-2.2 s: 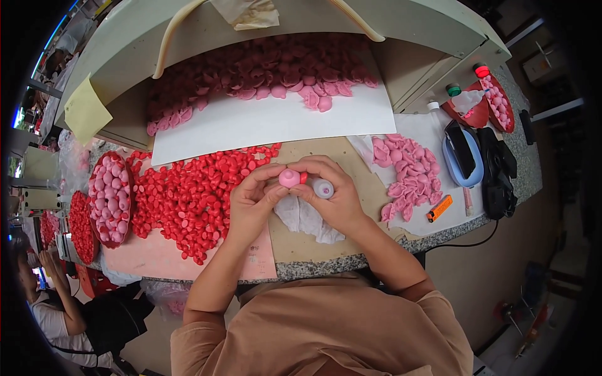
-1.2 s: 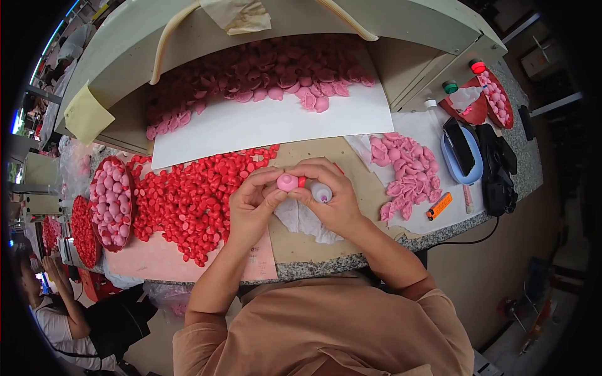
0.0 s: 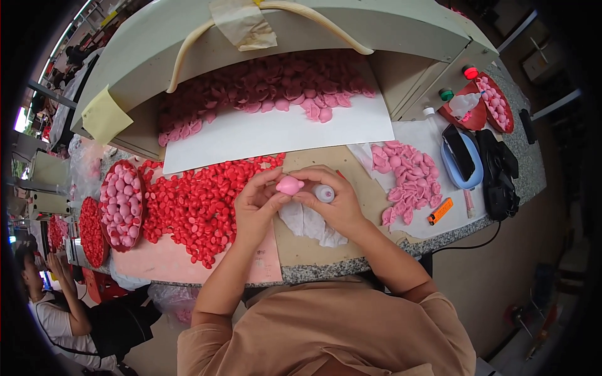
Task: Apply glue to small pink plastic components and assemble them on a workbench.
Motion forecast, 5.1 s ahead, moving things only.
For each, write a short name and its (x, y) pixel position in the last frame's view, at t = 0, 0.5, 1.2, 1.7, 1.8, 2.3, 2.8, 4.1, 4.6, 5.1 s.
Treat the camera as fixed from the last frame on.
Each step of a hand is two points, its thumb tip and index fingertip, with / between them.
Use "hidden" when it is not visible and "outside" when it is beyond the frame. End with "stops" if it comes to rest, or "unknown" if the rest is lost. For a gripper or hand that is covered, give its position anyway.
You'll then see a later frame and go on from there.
small glue bottle with purple nozzle: (325, 194) (323, 196) (325, 192) (327, 190) (326, 189) (323, 193) (325, 185) (324, 188) (323, 188) (332, 181)
left hand: (286, 196)/(280, 170) (289, 201)/(284, 184) (292, 201)/(285, 183) (289, 199)/(283, 179) (291, 199)/(284, 181) (290, 197)/(286, 175) (290, 193)/(284, 174) (286, 196)/(289, 185) (284, 196)/(289, 184) (280, 193)/(278, 176)
right hand: (298, 200)/(295, 178) (296, 202)/(292, 178) (296, 198)/(292, 176) (299, 192)/(290, 173) (298, 192)/(291, 172) (299, 194)/(296, 169) (298, 188)/(294, 165) (300, 199)/(290, 173) (298, 198)/(290, 170) (301, 189)/(297, 168)

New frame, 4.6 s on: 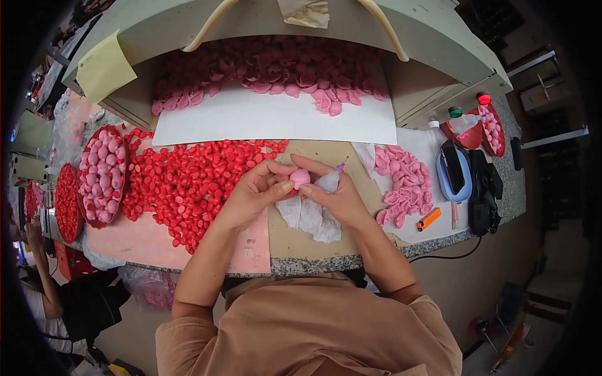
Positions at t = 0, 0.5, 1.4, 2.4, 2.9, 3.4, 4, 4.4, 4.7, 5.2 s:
small glue bottle with purple nozzle: (328, 181) (341, 176) (343, 185) (349, 179) (347, 178) (352, 178) (347, 176) (335, 167) (298, 154) (328, 166)
pink plastic bud with red base: (300, 178) (300, 170) (333, 165) (325, 168) (320, 165) hidden hidden hidden hidden hidden
pink plastic half shell: hidden hidden hidden hidden hidden hidden hidden (225, 75) (202, 128) (268, 152)
left hand: (288, 184)/(293, 173) (285, 180)/(285, 163) (318, 171)/(323, 163) (312, 178)/(317, 165) (315, 172)/(317, 156) (96, 187)/(88, 186) (249, 84)/(245, 78) (218, 82)/(220, 75) (191, 137)/(193, 124) (270, 164)/(272, 140)
right hand: (302, 189)/(296, 158) (309, 180)/(307, 158) (351, 165)/(338, 158) (338, 173)/(337, 164) (334, 165)/(328, 158) (356, 159)/(338, 150) (338, 161)/(322, 154) (315, 160)/(312, 154) (292, 157)/(289, 141) (306, 163)/(301, 150)

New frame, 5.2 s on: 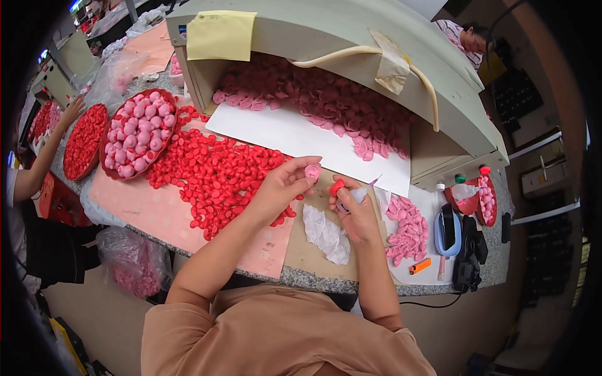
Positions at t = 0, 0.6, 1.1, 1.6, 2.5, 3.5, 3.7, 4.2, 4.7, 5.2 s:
small glue bottle with purple nozzle: (355, 197) (345, 200) (343, 199) (344, 201) (347, 200) (350, 203) (351, 202) (354, 202) (351, 208) (373, 194)
pink plastic half shell: (312, 171) (314, 179) (317, 181) (324, 187) (331, 190) hidden hidden (344, 184) (347, 183) (319, 174)
small red plastic base: (337, 187) (324, 192) (321, 191) (325, 193) (333, 193) hidden hidden (344, 190) (329, 184) (311, 178)
left hand: (312, 181)/(318, 163) (309, 179)/(311, 166) (316, 184)/(322, 174) (319, 187)/(323, 181) (325, 187)/(335, 190) (331, 191)/(343, 191) (332, 189)/(345, 189) (338, 201)/(343, 177) (338, 187)/(346, 173) (301, 166)/(317, 163)
right hand: (339, 190)/(335, 179) (328, 195)/(323, 186) (326, 193)/(321, 184) (327, 195)/(320, 187) (329, 196)/(322, 192) (339, 192)/(329, 192) (341, 194)/(332, 190) (353, 189)/(339, 184) (352, 192)/(335, 190) (364, 194)/(365, 188)

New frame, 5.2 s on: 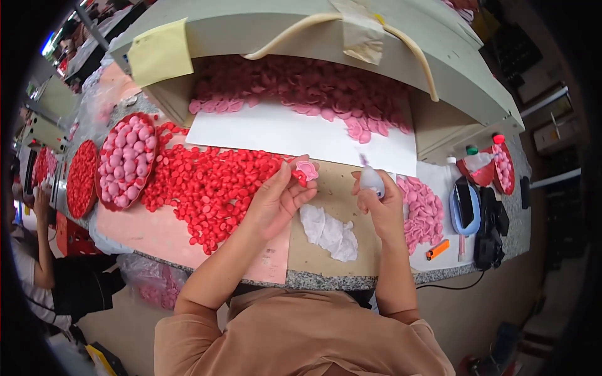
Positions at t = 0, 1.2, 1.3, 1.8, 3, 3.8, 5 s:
small glue bottle with purple nozzle: (372, 182) (362, 190) (362, 190) (362, 190) (362, 191) stops
pink plastic half shell: (308, 170) (316, 190) (316, 190) (316, 191) (315, 192) (314, 189) (313, 181)
small red plastic base: (299, 176) (306, 187) stops
left hand: (285, 165)/(304, 158) (298, 180)/(316, 179) (298, 180)/(316, 179) (298, 180)/(317, 179) (297, 179)/(315, 182) (300, 181)/(314, 175) (300, 182)/(308, 167)
right hand: (361, 184)/(362, 177) (352, 194)/(363, 184) (352, 195)/(363, 184) (351, 195)/(362, 184) (347, 197)/(363, 183) (345, 199)/(361, 184) (343, 201)/(362, 186)

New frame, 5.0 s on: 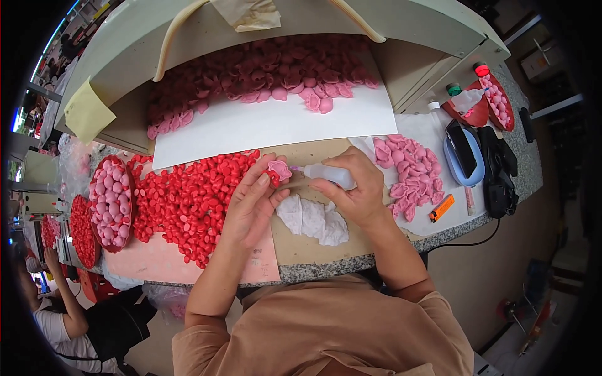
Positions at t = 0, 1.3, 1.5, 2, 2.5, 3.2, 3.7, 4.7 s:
small glue bottle with purple nozzle: (331, 175) (333, 173) (334, 174) (331, 176) (331, 176) (332, 175) (326, 179) (394, 156)
left hand: (263, 176)/(271, 156) (268, 178)/(270, 153) (268, 179)/(270, 153) (271, 182)/(269, 153) (271, 180)/(267, 152) (270, 179)/(268, 152) (270, 180)/(267, 152) (250, 174)/(265, 155)

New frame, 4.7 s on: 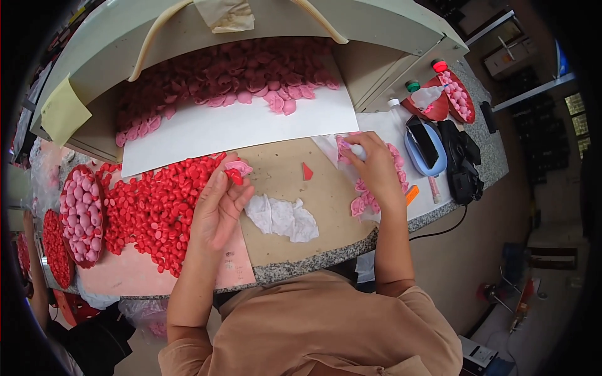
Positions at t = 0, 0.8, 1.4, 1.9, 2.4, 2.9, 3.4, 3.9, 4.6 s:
small glue bottle with purple nozzle: (357, 151) (319, 148) (296, 173) (311, 165) (297, 178) (296, 179) (288, 188) (292, 179) (292, 187)
pink plastic half shell: (240, 167) (236, 164) (238, 159) (250, 167) (259, 169) (258, 171) (257, 171) (256, 172) (250, 182)
small red plastic base: (234, 176) (230, 172) (235, 167) (244, 176) (254, 180) (254, 182) (249, 182) (244, 182) hidden
pink plastic half shell: hidden (287, 162) (277, 173) (278, 161) (265, 175) (264, 177) (255, 176) (259, 178) (251, 190)
left hand: (219, 175)/(232, 157) (214, 171)/(230, 154) (219, 167)/(232, 148) (232, 173)/(247, 155) (243, 177)/(256, 160) (245, 178)/(258, 161) (252, 182)/(253, 162) (253, 190)/(248, 171) (237, 200)/(235, 180)
right hand: (352, 149)/(356, 139) (299, 153)/(301, 149) (287, 180)/(279, 167) (284, 174)/(279, 154) (271, 190)/(265, 166) (271, 189)/(264, 167) (267, 191)/(259, 171) (265, 191)/(262, 165) (258, 201)/(255, 178)

